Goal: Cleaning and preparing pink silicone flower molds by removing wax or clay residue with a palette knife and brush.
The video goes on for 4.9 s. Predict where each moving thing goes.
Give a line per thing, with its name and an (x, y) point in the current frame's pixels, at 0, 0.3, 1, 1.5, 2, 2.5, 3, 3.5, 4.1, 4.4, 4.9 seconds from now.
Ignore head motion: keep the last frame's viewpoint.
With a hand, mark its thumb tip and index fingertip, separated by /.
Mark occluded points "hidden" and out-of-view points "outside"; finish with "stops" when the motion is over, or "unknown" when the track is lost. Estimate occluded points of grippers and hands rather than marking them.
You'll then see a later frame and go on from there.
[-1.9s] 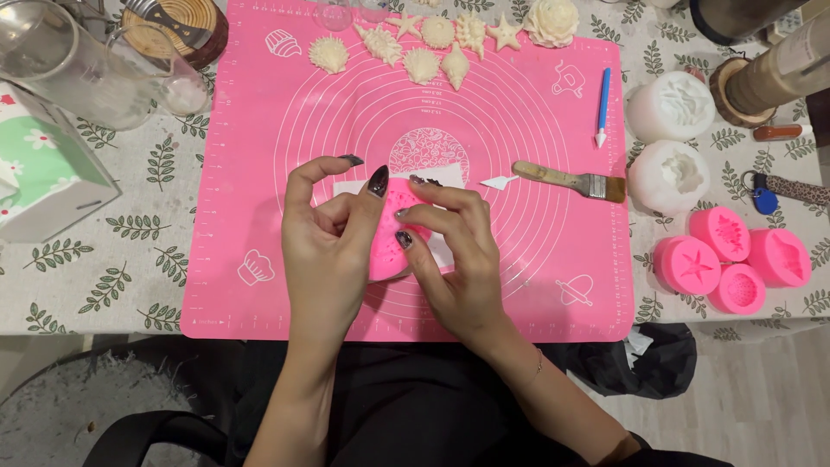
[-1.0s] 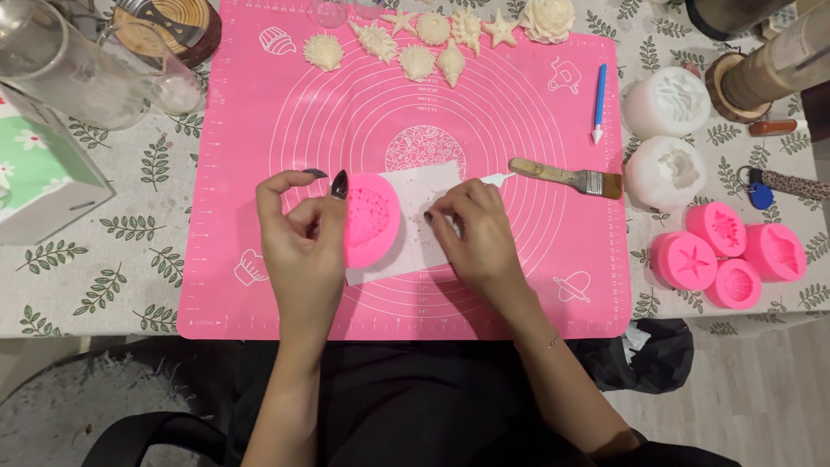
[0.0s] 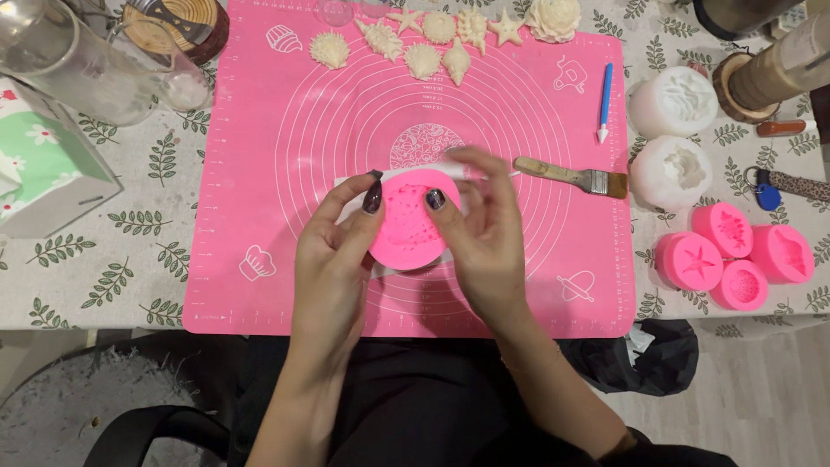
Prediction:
round pink silicone shell mold: (411, 219) (399, 232) (415, 210) (427, 207) (419, 225) (406, 239) (415, 240) (433, 249) (413, 258) (408, 260) (379, 231)
left hand: (378, 209)/(376, 179) (375, 202)/(361, 167) (345, 185)/(340, 149) (364, 210)/(369, 199) (380, 198)/(408, 206) (376, 198)/(410, 206) (416, 209)/(397, 208) (468, 294)/(440, 198) (450, 291)/(420, 217) (437, 273)/(406, 231) (412, 237)/(365, 219)
right hand: (431, 202)/(451, 155) (431, 216)/(428, 197) (449, 206)/(444, 183) (452, 210)/(463, 194) (435, 216)/(428, 188) (423, 225)/(424, 187) (430, 233)/(426, 195) (463, 224)/(443, 221) (445, 236)/(420, 241) (433, 226)/(441, 254) (422, 245)/(426, 203)

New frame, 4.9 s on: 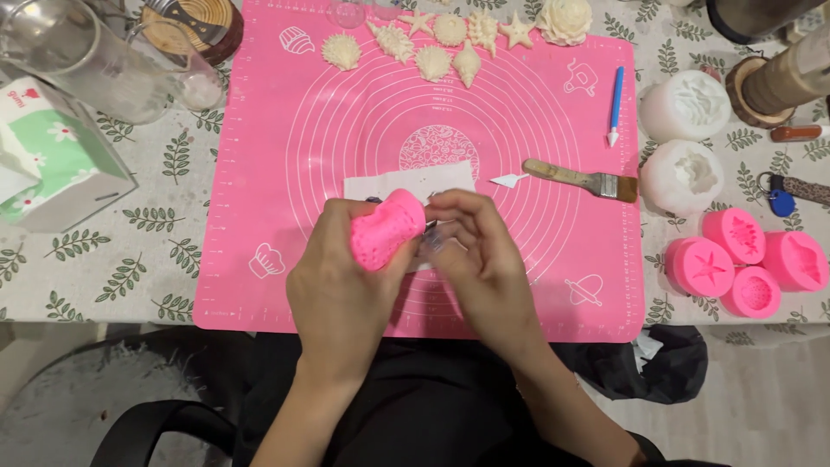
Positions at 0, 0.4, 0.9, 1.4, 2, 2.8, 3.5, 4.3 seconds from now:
round pink silicone shell mold: (385, 230) (391, 227) (396, 220) (401, 212) (389, 209) (387, 207) (392, 203) (389, 213)
left hand: (419, 237)/(371, 218) (404, 242)/(366, 217) (411, 235)/(371, 211) (414, 232)/(378, 198) (398, 224)/(362, 195) (411, 216)/(363, 203) (403, 212)/(368, 195) (407, 224)/(369, 202)
right hand: (428, 244)/(433, 202) (418, 245)/(422, 212) (424, 225)/(412, 203) (428, 212)/(418, 200) (419, 213)/(432, 169) (435, 200)/(436, 189) (422, 211)/(414, 159) (417, 210)/(402, 191)

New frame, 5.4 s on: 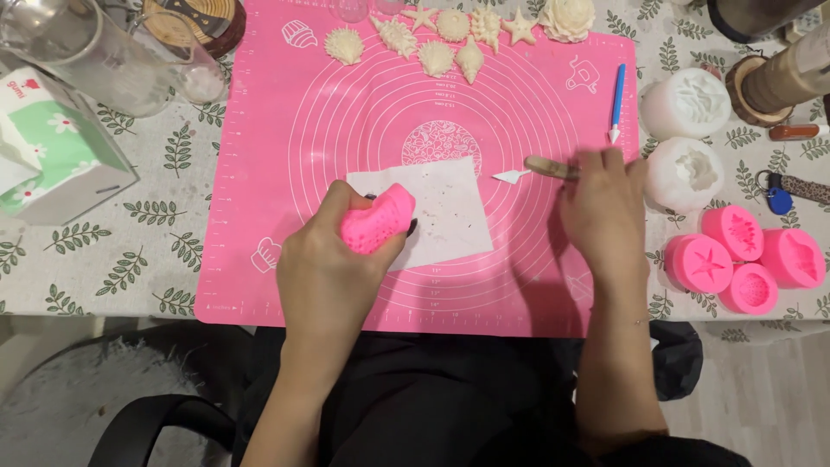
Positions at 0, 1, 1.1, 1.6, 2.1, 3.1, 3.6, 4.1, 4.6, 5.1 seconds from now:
round pink silicone shell mold: (379, 219) (411, 207) (409, 204) (410, 205) (418, 211) (437, 214) (433, 216) (426, 192) (410, 193) (422, 185)
flat wooden-handled brush: (580, 174) (566, 224) (537, 231) (502, 243) (528, 224) (531, 209) (527, 209) (494, 215) (470, 212) (488, 184)
left hand: (407, 230)/(365, 215) (413, 228)/(386, 194) (412, 229)/(384, 190) (416, 231)/(389, 196) (432, 232)/(401, 199) (434, 231)/(419, 195) (442, 233)/(415, 194) (437, 218)/(404, 181) (429, 217)/(390, 182) (452, 221)/(399, 143)
right hand: (567, 188)/(576, 158) (523, 225)/(546, 208) (515, 220)/(534, 206) (473, 248)/(475, 233) (496, 227)/(507, 203) (490, 212)/(502, 208) (488, 211)/(498, 202) (456, 208)/(463, 213) (444, 207)/(440, 220) (437, 192)/(436, 188)

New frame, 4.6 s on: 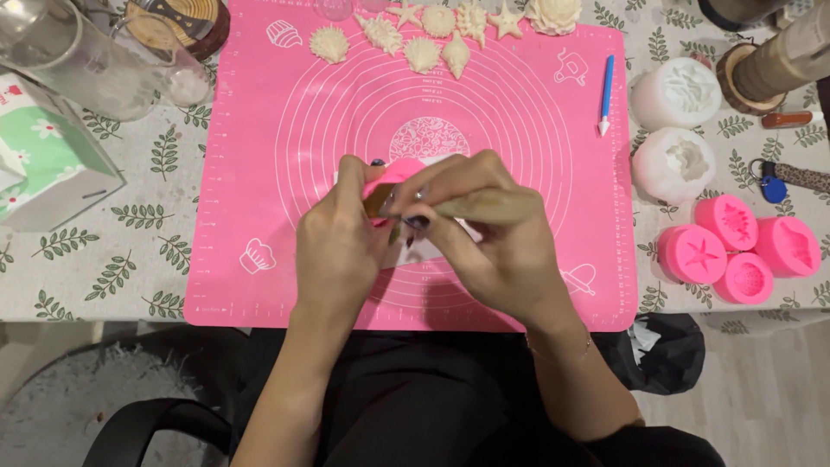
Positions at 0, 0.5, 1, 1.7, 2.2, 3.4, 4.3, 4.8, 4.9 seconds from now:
round pink silicone shell mold: (393, 188) (402, 180) (394, 162) (395, 168) (396, 226) (419, 244) (429, 242) (416, 239) (413, 239)
flat wooden-handled brush: (447, 205) (468, 176) (467, 181) (484, 181) (458, 195) (481, 205) (486, 219) (556, 227) (535, 232)
left hand: (414, 213)/(372, 178) (434, 215)/(375, 138) (415, 221)/(389, 133) (395, 233)/(358, 125) (379, 191)/(380, 164) (383, 196)/(422, 208) (383, 195)/(427, 206) (367, 189)/(417, 216) (363, 187)/(417, 212)
right hand: (423, 201)/(419, 214) (418, 186)/(418, 182) (422, 181)/(421, 160) (449, 169)/(416, 164) (404, 212)/(402, 195) (444, 214)/(416, 217) (453, 222)/(446, 214) (530, 225)/(528, 217) (502, 221)/(517, 214)

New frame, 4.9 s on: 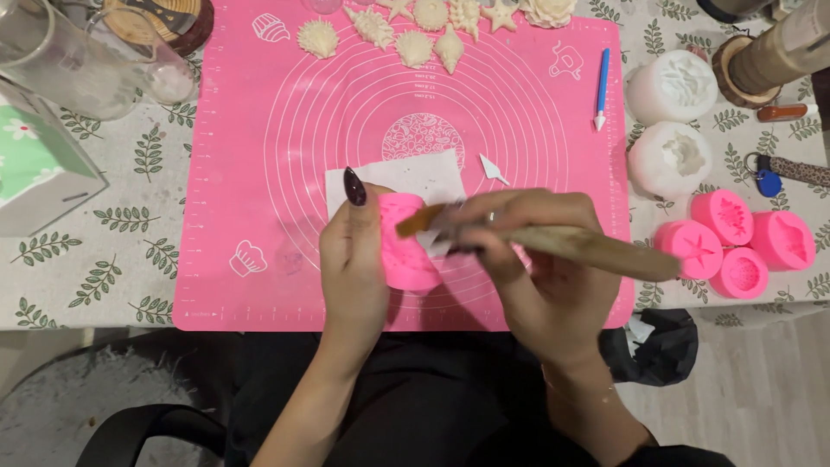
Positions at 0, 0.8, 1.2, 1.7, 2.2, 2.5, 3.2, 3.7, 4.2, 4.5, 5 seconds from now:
round pink silicone shell mold: (409, 243) (396, 237) (389, 237) (390, 247) (395, 249) (399, 246) (393, 246) (392, 243) (373, 236) (333, 278) (359, 255)
flat wooden-handled brush: (534, 239) (517, 293) (491, 293) (466, 292) (471, 295) (534, 370) (472, 358) (475, 352) (560, 296) (531, 254) (535, 246)
left hand: (357, 190)/(412, 214) (351, 185)/(398, 212) (343, 184)/(392, 203) (359, 175)/(405, 210) (367, 176)/(409, 221) (373, 171)/(417, 224) (367, 172)/(400, 222) (364, 169)/(402, 213) (329, 162)/(366, 194) (269, 190)/(320, 254) (302, 186)/(347, 211)
right hand: (501, 227)/(515, 219) (456, 248)/(478, 258) (470, 227)/(466, 238) (441, 260)/(427, 224) (442, 270)/(429, 225) (498, 309)/(467, 295) (407, 349)/(424, 296) (423, 368)/(423, 295) (576, 276)/(474, 300) (583, 176)/(539, 252) (579, 178)/(521, 219)

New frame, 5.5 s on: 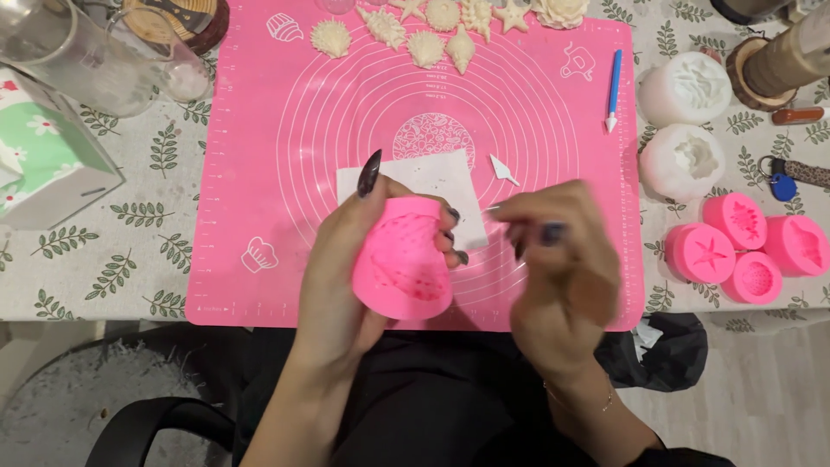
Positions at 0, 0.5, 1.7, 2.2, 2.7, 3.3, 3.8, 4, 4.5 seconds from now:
round pink silicone shell mold: (403, 258) (396, 242) (416, 225) (398, 232) (399, 227) (375, 218) (393, 220) (396, 229) (411, 245)
flat wooden-handled brush: (564, 266) (567, 242) (494, 236) (478, 242) (480, 241) (471, 249) (469, 249) (463, 248) (477, 238)
left hand: (371, 185)/(418, 210) (345, 178)/(406, 195) (385, 192)/(370, 173) (356, 183)/(360, 173) (354, 186)/(334, 168) (322, 191)/(308, 182) (349, 179)/(309, 140) (362, 220)/(396, 190) (454, 268)/(426, 188)
right hand: (537, 221)/(503, 215) (596, 210)/(527, 202) (441, 220)/(439, 185) (432, 225)/(427, 223) (443, 214)/(426, 208) (424, 248)/(411, 218) (438, 241)/(404, 216) (444, 229)/(413, 218) (455, 222)/(425, 218)

